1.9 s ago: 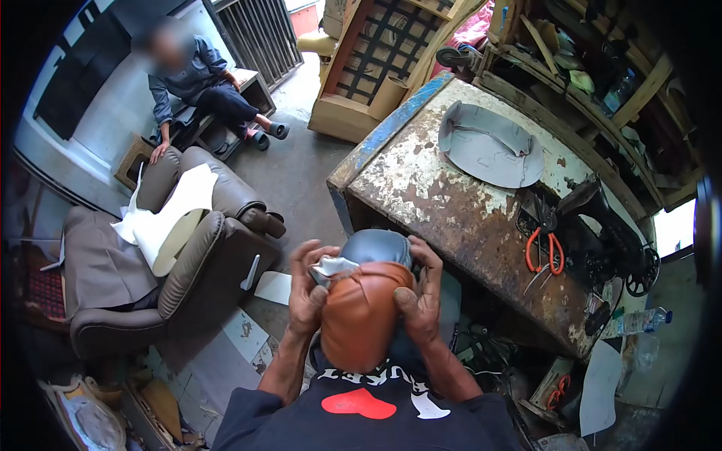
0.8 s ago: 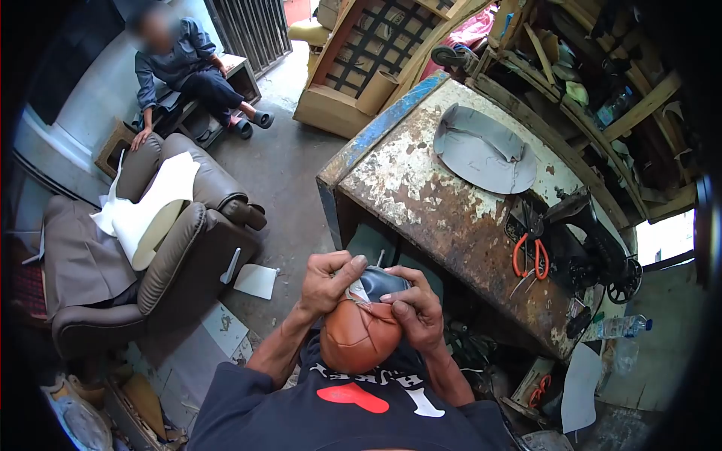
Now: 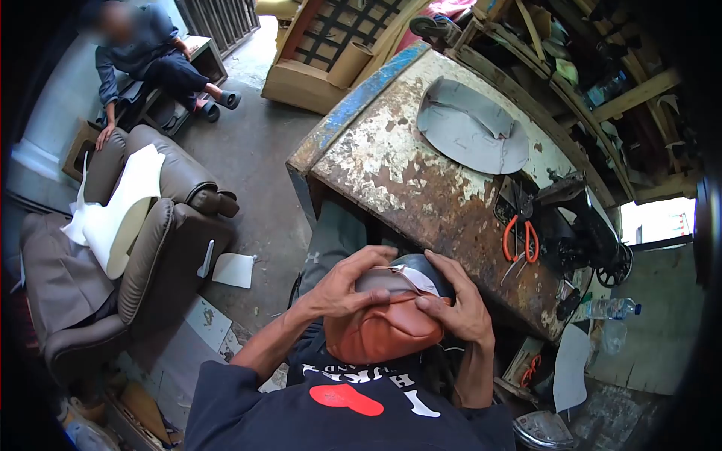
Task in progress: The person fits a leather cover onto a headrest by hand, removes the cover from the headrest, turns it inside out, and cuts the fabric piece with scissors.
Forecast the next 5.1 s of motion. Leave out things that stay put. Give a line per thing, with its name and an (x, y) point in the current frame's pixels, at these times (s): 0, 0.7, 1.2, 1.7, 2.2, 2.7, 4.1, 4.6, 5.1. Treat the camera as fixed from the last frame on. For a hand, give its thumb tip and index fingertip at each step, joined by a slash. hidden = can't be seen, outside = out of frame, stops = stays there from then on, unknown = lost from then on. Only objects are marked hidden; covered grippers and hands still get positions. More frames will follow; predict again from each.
brown leather headrest cover: (379, 329) (370, 327) (376, 330) (380, 331) (381, 329) (382, 326) (356, 338) (352, 314) (387, 243)
dark grey headrest with metal posts: (415, 272) (398, 276) (402, 283) (420, 285) hidden hidden (407, 313) (383, 323) (395, 287)
left hand: (391, 297)/(392, 268) (408, 254)/(391, 272) (376, 302)/(384, 279) (399, 299)/(400, 284) (404, 283)/(404, 281) (415, 282)/(408, 288) (355, 309)/(393, 283) (369, 282)/(371, 282) (363, 280)/(354, 257)
right hand: (417, 305)/(430, 253) (412, 283)/(408, 277) (430, 293)/(433, 265) (421, 301)/(431, 274) (430, 284)/(429, 287) (437, 293)/(436, 289) (427, 326)/(418, 286) (393, 354)/(396, 262) (382, 315)/(424, 261)

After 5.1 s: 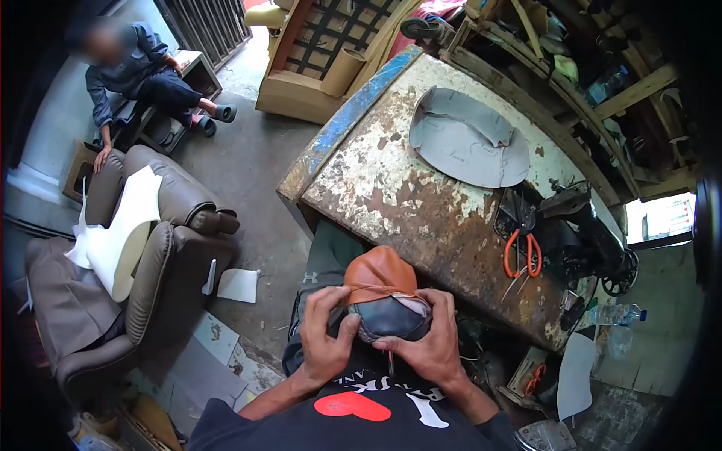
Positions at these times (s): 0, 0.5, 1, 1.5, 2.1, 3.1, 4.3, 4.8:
brown leather headrest cover: (380, 274) (386, 278) (379, 274) (377, 275) (371, 278) (381, 324) (406, 298) (399, 298)
dark grey headrest with metal posts: (389, 318) (389, 323) (383, 310) (377, 308) (366, 320) (369, 352) (396, 342) (395, 342)
left hand: (356, 312)/(346, 290) (357, 307)/(352, 289) (352, 289)/(358, 282) (369, 312)/(357, 281) (338, 290)/(341, 287) (354, 307)/(354, 314) (390, 301)/(388, 304) (393, 339)/(385, 325)
right hand: (377, 345)/(419, 290) (373, 348)/(423, 273) (370, 320)/(407, 267) (375, 311)/(409, 268) (351, 340)/(397, 274) (366, 303)/(380, 301) (392, 329)/(454, 300) (405, 327)/(446, 297)

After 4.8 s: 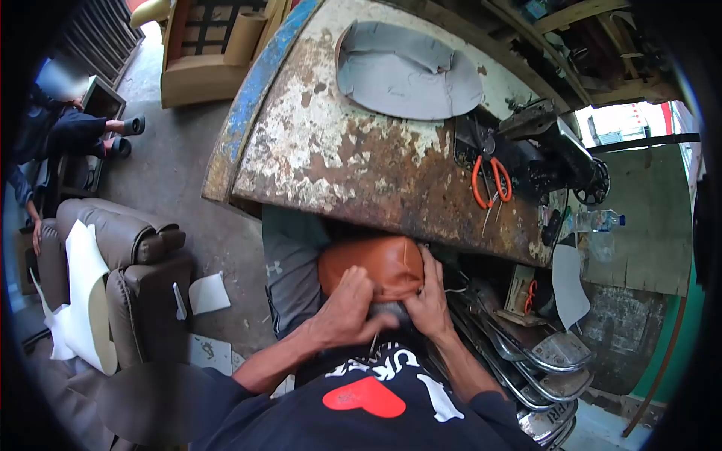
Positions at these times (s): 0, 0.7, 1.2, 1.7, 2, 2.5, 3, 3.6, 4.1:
brown leather headrest cover: (376, 266) (377, 267) (361, 282) (329, 312) (361, 297) (381, 301) (439, 310) (386, 322) (387, 311)
dark grey headrest with metal posts: (388, 313) (397, 312) (376, 331) (323, 367) (338, 343) (364, 340) (389, 318) (379, 273) (390, 261)
left hand: (386, 313)/(372, 301) (375, 310)/(376, 299) (351, 333)/(334, 326) (293, 329)/(277, 290) (338, 285)/(332, 250) (338, 270)/(355, 268) (453, 218)/(446, 235) (370, 309)/(355, 263) (366, 254)/(372, 247)
right hand: (392, 292)/(424, 247) (386, 314)/(426, 247) (413, 332)/(409, 267) (352, 329)/(349, 269) (376, 317)/(369, 240) (396, 294)/(394, 254) (457, 322)/(448, 250) (416, 304)/(419, 273) (397, 281)/(395, 240)

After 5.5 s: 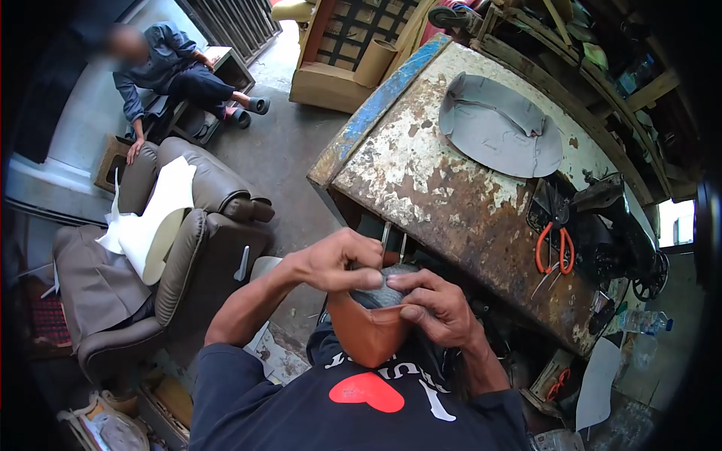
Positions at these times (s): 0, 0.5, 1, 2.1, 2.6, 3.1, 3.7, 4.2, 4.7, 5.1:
brown leather headrest cover: (368, 329) (374, 343) (382, 345) (392, 320) (407, 306) (365, 322) (387, 307) (363, 289) (367, 300) (409, 311)
dark grey headrest with metal posts: (382, 290) (391, 301) (392, 281) (400, 284) hidden hidden hidden hidden hidden hidden
left hand: (380, 293)/(352, 274) (385, 313)/(365, 305) (383, 311)/(373, 287) (354, 280)/(346, 286) (371, 298)/(372, 279) (326, 251)/(352, 243) (386, 262)/(382, 243) (339, 242)/(337, 230) (342, 255)/(339, 244) (350, 295)/(341, 255)
right hand: (403, 314)/(404, 309) (405, 319)/(406, 313) (379, 303)/(382, 299) (471, 298)/(470, 288) (446, 304)/(454, 266) (349, 311)/(374, 241) (391, 268)/(394, 244) (352, 334)/(378, 274) (362, 350)/(402, 294) (502, 304)/(467, 283)

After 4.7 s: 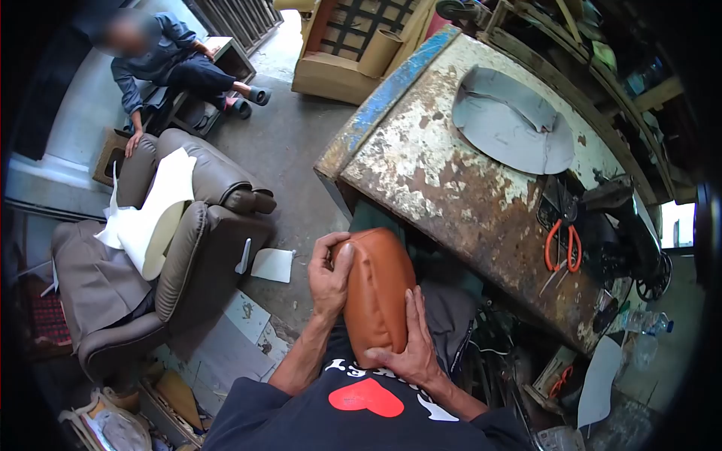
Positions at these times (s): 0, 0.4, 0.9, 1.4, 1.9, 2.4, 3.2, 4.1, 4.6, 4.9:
brown leather headrest cover: (377, 297) (424, 311) (412, 291) (415, 296) (423, 300) (542, 246) (393, 302) (376, 315) (382, 325) (384, 294)
left hand: (350, 250)/(347, 238) (365, 295)/(355, 252) (364, 269)/(348, 248) (384, 290)/(353, 258) (363, 286)/(347, 256) (342, 63)/(444, 58) (350, 227)/(370, 223) (356, 229)/(370, 236) (373, 230)/(388, 233) (361, 223)/(375, 228)
right hand: (372, 348)/(412, 290) (516, 303)/(480, 281) (468, 290)/(473, 273) (470, 317)/(471, 292) (493, 324)/(495, 287) (598, 361)/(594, 289) (439, 339)/(429, 317) (395, 291)/(400, 251) (371, 290)/(388, 247) (366, 358)/(421, 293)

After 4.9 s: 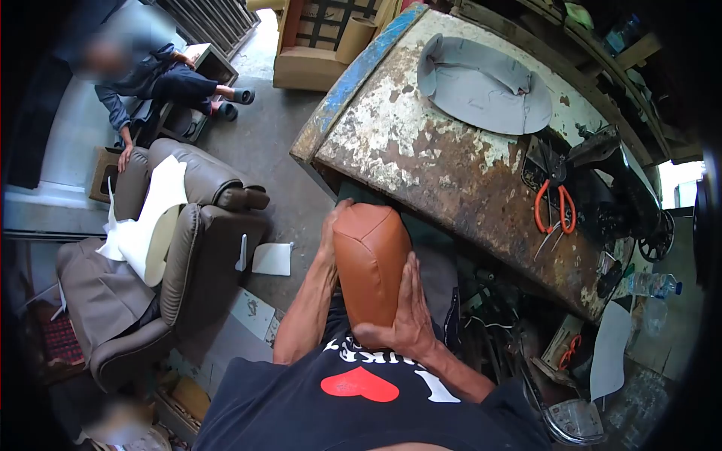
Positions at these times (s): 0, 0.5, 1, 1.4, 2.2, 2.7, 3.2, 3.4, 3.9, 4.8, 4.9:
brown leather headrest cover: (371, 271) (380, 297) (381, 296) (378, 297) (378, 311) (370, 277) (380, 277) (370, 273) (377, 268) (396, 295) (397, 296)
left hand: (345, 203)/(360, 207) (363, 199)/(383, 200) (342, 287)/(365, 286) (275, 268)/(320, 261) (370, 226)/(375, 249) (354, 207)/(359, 225) (361, 211)/(365, 216) (367, 212)/(372, 217) (353, 202)/(362, 206) (321, 257)/(346, 263) (330, 256)/(346, 266)
right hand: (357, 336)/(406, 264) (358, 270)/(350, 225) (385, 251)/(378, 223) (472, 270)/(464, 253) (371, 246)/(370, 246) (371, 320)/(434, 243) (403, 338)/(421, 287) (368, 324)/(386, 265) (396, 333)/(413, 270) (464, 274)/(459, 269) (470, 266)/(465, 275)

